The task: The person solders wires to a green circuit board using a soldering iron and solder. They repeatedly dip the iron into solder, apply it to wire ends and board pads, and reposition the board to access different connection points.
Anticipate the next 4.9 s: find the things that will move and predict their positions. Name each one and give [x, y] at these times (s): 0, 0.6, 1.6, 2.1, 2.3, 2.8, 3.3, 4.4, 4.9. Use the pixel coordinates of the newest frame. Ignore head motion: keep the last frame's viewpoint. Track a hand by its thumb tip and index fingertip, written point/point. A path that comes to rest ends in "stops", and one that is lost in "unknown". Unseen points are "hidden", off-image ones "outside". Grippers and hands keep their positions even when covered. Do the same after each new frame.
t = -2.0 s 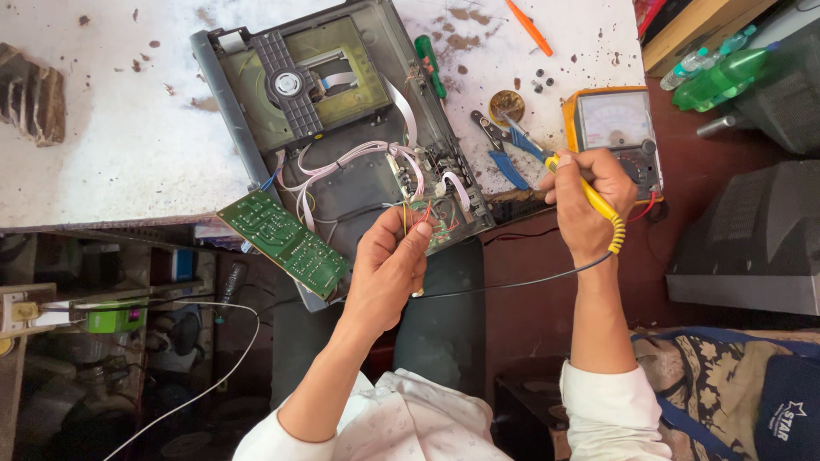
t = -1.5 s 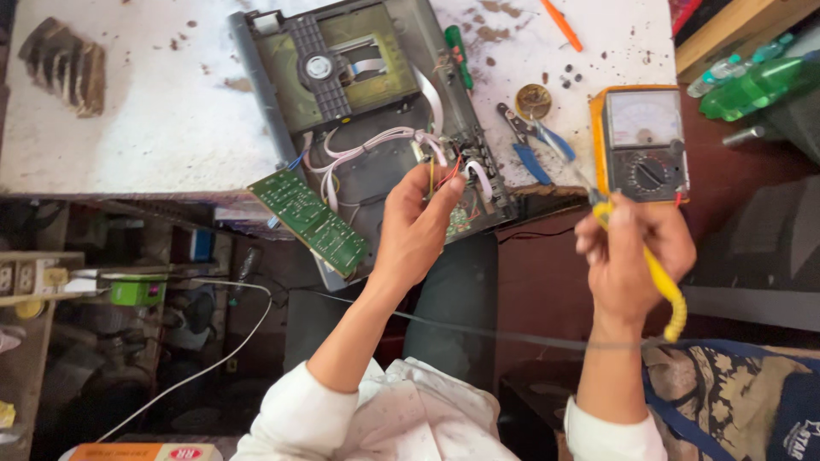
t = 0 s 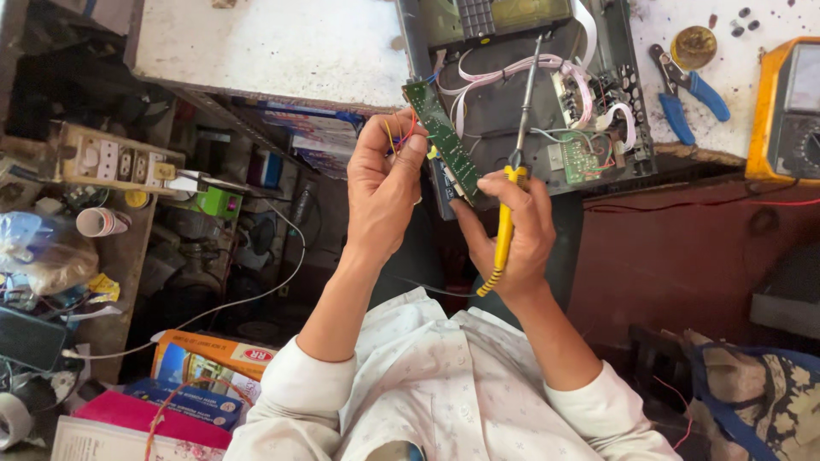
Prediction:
yellow soldering iron: [514, 182] [575, 164] [567, 175] [566, 172] [565, 176] [473, 208] [493, 206] [524, 172] [537, 165]
bunch of colored wires with connector: [397, 146] [461, 130] [426, 166] [427, 167] [423, 168] [374, 190] [378, 212] [405, 208] [423, 210]
large green and brown circuit board: [443, 138] [509, 126] [501, 128] [498, 126] [499, 127] [421, 150] [416, 153] [428, 147] [438, 140]
left hand: [417, 138]/[419, 133] [480, 126]/[482, 96] [442, 168]/[450, 166] [443, 169]/[449, 166] [440, 166]/[448, 158] [390, 189]/[390, 190] [391, 206]/[389, 207] [425, 206]/[429, 193] [428, 209]/[427, 204]
right hand: [456, 203]/[486, 181] [551, 168]/[558, 160] [548, 181]/[553, 164] [536, 182]/[553, 164] [508, 185]/[548, 172] [450, 209]/[458, 219] [453, 213]/[476, 213] [470, 190]/[508, 178] [483, 185]/[524, 169]

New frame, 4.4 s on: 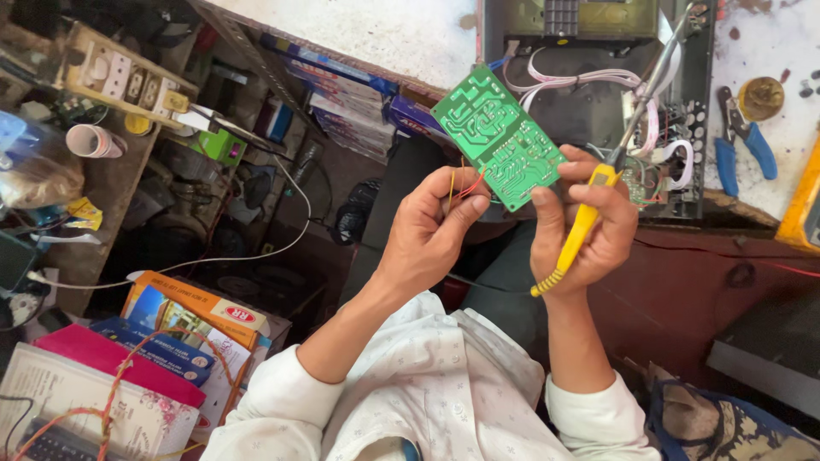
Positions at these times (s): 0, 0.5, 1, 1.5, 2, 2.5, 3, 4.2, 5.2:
yellow soldering iron: [600, 183] [609, 178] [604, 182] [620, 179] [614, 164] [668, 152] [684, 169] stops
bunch of colored wires with connector: [459, 196] [482, 202] [463, 194] [461, 193] [460, 189] [467, 164] [502, 187] [567, 214] [552, 211]
large green and brown circuit board: [498, 137] [510, 131] [507, 133] [508, 134] [508, 135] [550, 139] [574, 150] stops
left hand: [482, 198]/[487, 185] [486, 202]/[488, 197] [479, 196]/[476, 192] [483, 193]/[478, 191] [480, 189]/[478, 184] [490, 167]/[487, 167] [499, 191]/[501, 182] [579, 218]/[575, 210] [572, 214]/[566, 212]
right hand: [534, 190]/[581, 186] [543, 188]/[595, 179] [538, 193]/[587, 184] [567, 190]/[602, 178] [566, 175]/[599, 164] [619, 164]/[653, 154] [632, 176]/[662, 171] stops

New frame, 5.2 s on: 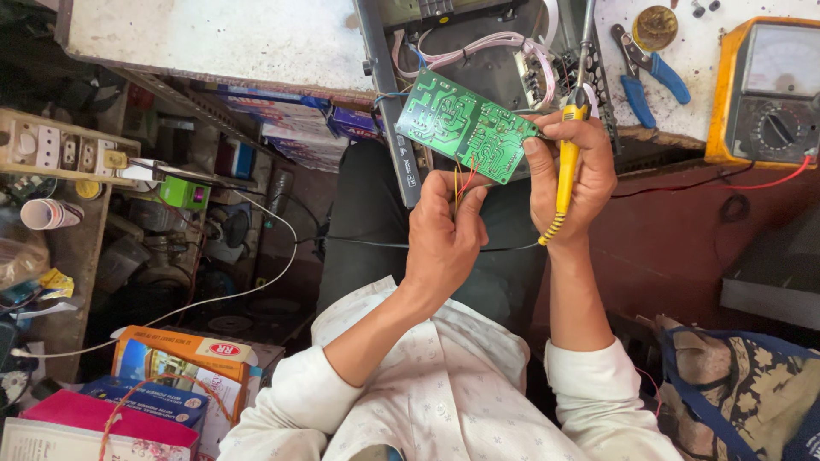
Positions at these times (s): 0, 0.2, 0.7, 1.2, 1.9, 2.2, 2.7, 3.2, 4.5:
bunch of colored wires with connector: [463, 190] [463, 189] [464, 187] [467, 186] [474, 188] [473, 186] [476, 188] [473, 191] [480, 169]
left hand: [481, 188]/[476, 188] [483, 185]/[476, 188] [485, 181]/[478, 187] [486, 184]/[479, 189] [496, 181]/[484, 179] [495, 180]/[483, 181] [496, 178]/[483, 185] [488, 185]/[478, 188] [491, 167]/[485, 164]

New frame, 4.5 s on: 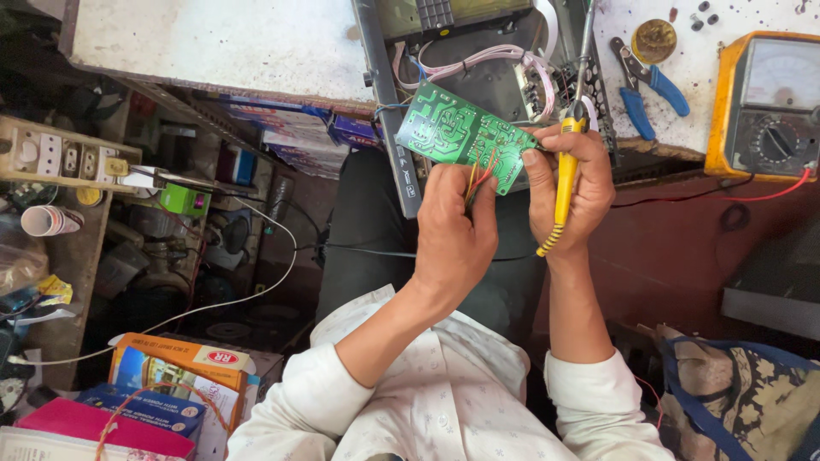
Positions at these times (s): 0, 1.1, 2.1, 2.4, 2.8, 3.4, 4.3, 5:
yellow soldering iron: [571, 134] [584, 139] [592, 249] [574, 268] [569, 263] [563, 263] [564, 263] [580, 262]
bunch of colored wires with connector: [478, 181] [479, 131] stops
large green and brown circuit board: [465, 136] [483, 141] [493, 147] stops
left hand: [490, 179]/[483, 176] [493, 153]/[485, 151] stops
right hand: [528, 151]/[548, 141] [541, 151]/[559, 137] [604, 251]/[603, 233] [586, 264]/[583, 255] [582, 260]/[577, 250] [574, 261]/[570, 254] [577, 263]/[572, 253] [596, 261]/[591, 251]

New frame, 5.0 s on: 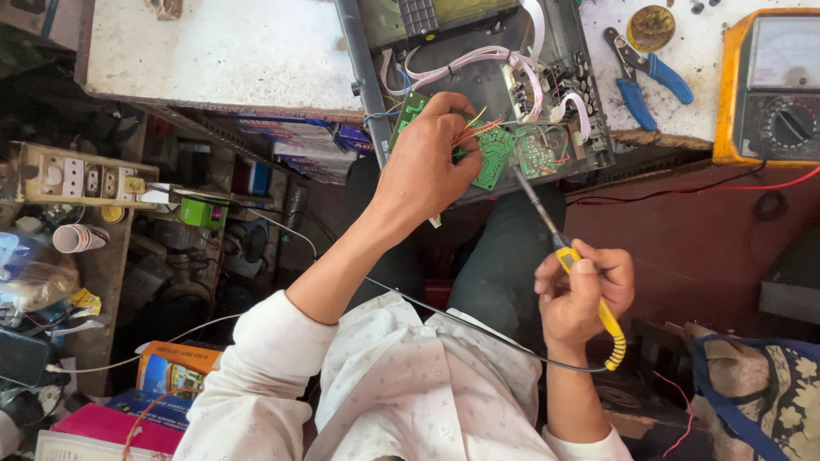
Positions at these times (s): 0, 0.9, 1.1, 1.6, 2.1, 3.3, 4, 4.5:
yellow soldering iron: [571, 262] [596, 248] [597, 250] [616, 245] [629, 228] [555, 95] [549, 95] [628, 53]
small green circuit board with ribbon cables: [523, 90] [523, 90] [523, 90] [523, 90] [523, 90] [523, 89] [520, 77] [553, 90]
right hand: [587, 261]/[583, 251] [611, 251]/[614, 235] [611, 253]/[614, 237] [630, 260]/[637, 233] [643, 276]/[621, 230] [506, 128]/[525, 104] [527, 112]/[531, 100] [590, 64]/[609, 59]

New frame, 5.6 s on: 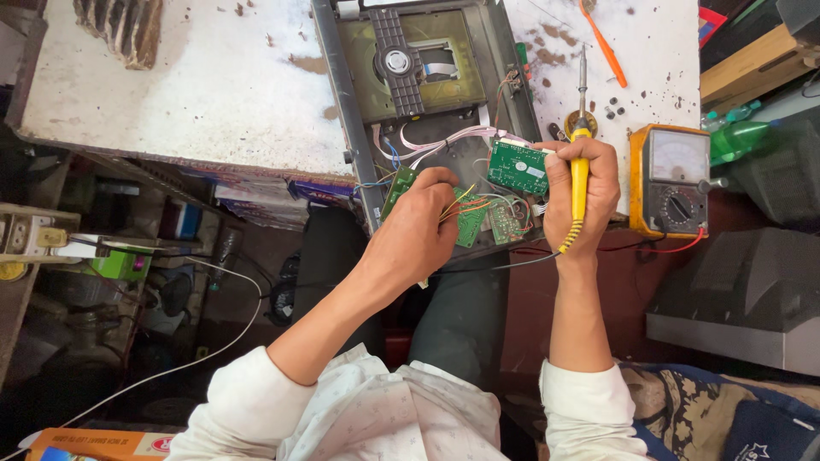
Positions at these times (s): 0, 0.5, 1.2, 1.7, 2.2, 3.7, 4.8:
yellow soldering iron: [580, 150] [581, 150] [577, 151] [575, 188] [491, 285] [502, 274] [524, 208]
left hand: [449, 219]/[447, 215] [450, 218]/[447, 214] [449, 212]/[444, 214] [454, 214]/[450, 209] [455, 212]/[455, 208] [474, 206]/[467, 188] [457, 213]/[465, 191]
right hand: [552, 154]/[565, 153] [552, 156]/[565, 154] [548, 156]/[561, 156] [543, 182]/[557, 186] [429, 293]/[473, 293] [454, 280]/[486, 280] [480, 205]/[511, 197]

